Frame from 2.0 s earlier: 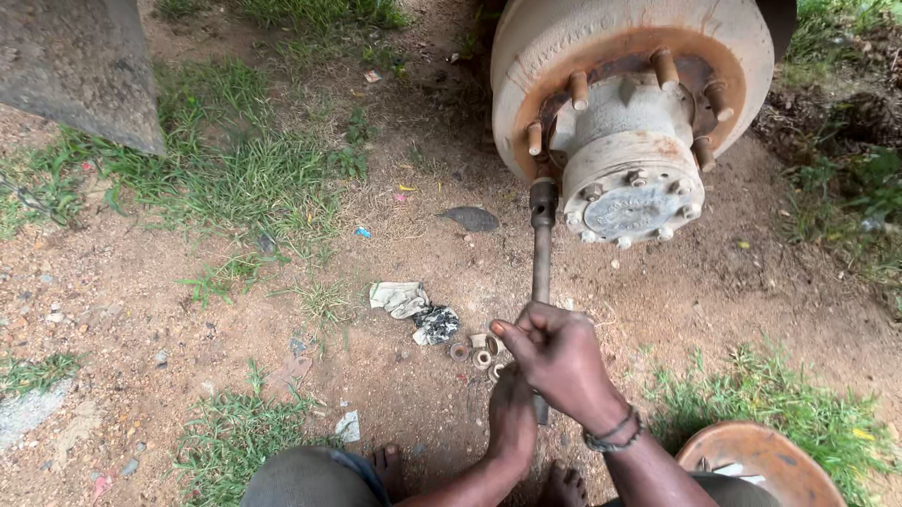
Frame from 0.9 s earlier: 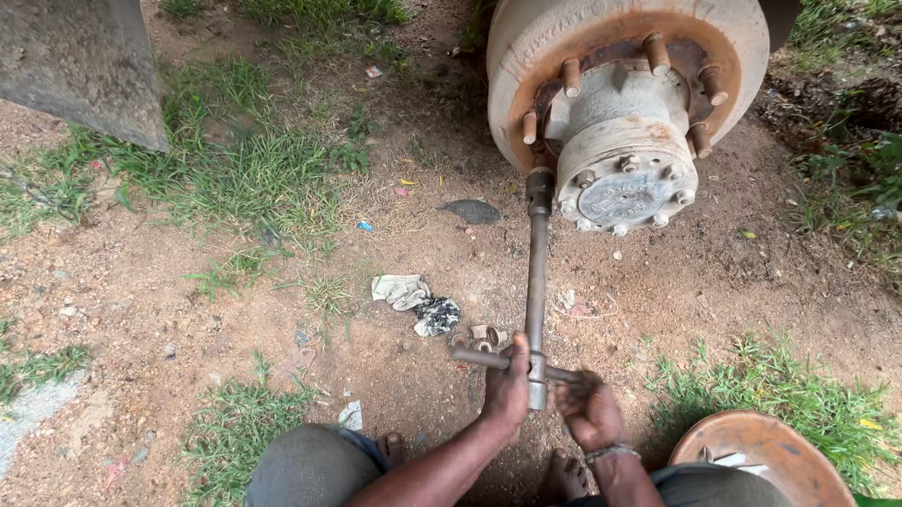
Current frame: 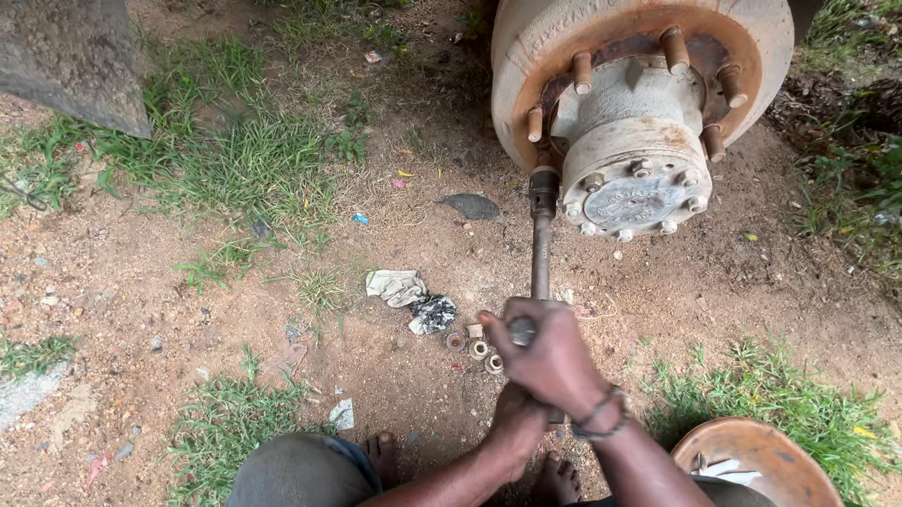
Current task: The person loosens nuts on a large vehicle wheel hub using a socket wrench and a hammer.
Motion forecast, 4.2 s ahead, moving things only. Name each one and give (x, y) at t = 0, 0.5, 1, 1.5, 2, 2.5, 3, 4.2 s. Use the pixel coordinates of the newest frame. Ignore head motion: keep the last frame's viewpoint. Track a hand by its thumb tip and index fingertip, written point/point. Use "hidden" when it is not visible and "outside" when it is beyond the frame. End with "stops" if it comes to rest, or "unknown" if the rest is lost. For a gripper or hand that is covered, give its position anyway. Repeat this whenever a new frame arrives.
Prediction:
left hand: (564, 395)/(560, 388) (552, 352)/(554, 373) (504, 337)/(558, 371) (511, 352)/(550, 371) (538, 392)/(536, 380) (522, 360)/(536, 375) (500, 352)/(547, 378) (551, 391)/(544, 387)
right hand: (486, 322)/(503, 341) (562, 390)/(561, 362) (608, 393)/(610, 390) (670, 339)/(657, 379) (470, 333)/(481, 357) (505, 359)/(521, 337) (655, 358)/(647, 372) (464, 314)/(492, 326)

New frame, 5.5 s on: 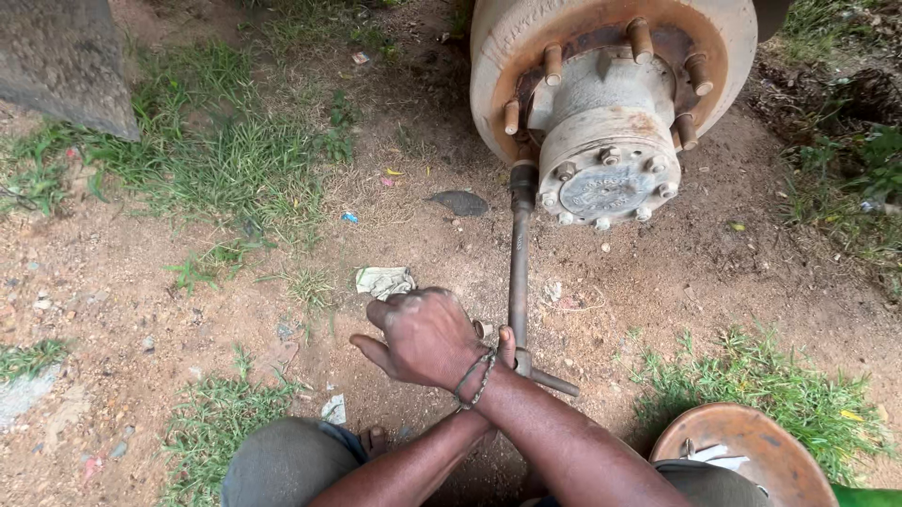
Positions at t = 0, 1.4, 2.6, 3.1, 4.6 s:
left hand: (499, 336)/(526, 372) (498, 327)/(558, 361) (526, 354)/(526, 358) (508, 340)/(526, 362) (518, 350)/(526, 354)
right hand: (360, 340)/(393, 330) (652, 330)/(641, 364) (415, 358)/(440, 344) (578, 361)/(566, 362) (406, 312)/(437, 334)

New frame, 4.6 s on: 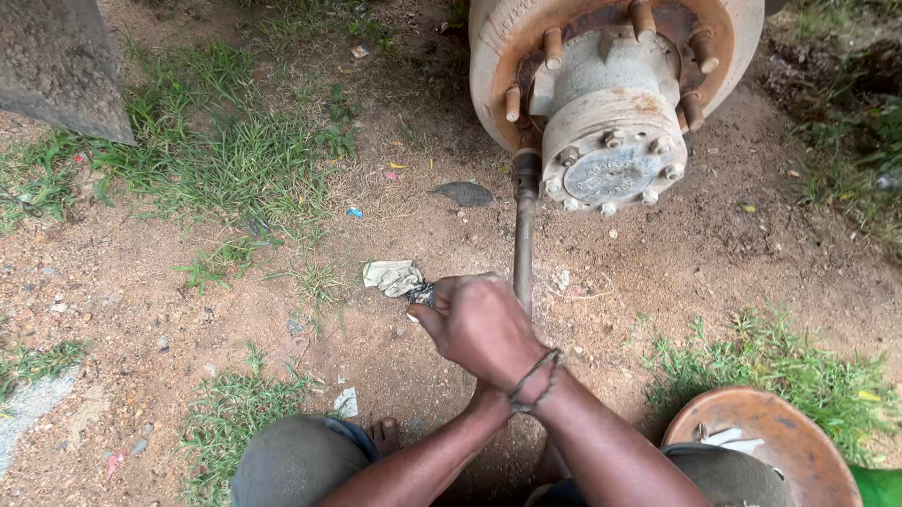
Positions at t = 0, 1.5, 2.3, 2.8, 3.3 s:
left hand: (530, 343)/(538, 347) (515, 360)/(536, 374) (504, 335)/(521, 335) (519, 335)/(541, 358) (500, 342)/(541, 359)
right hand: (415, 308)/(446, 329) (534, 321)/(534, 345) (452, 343)/(455, 329) (608, 351)/(591, 359) (688, 309)/(666, 329)

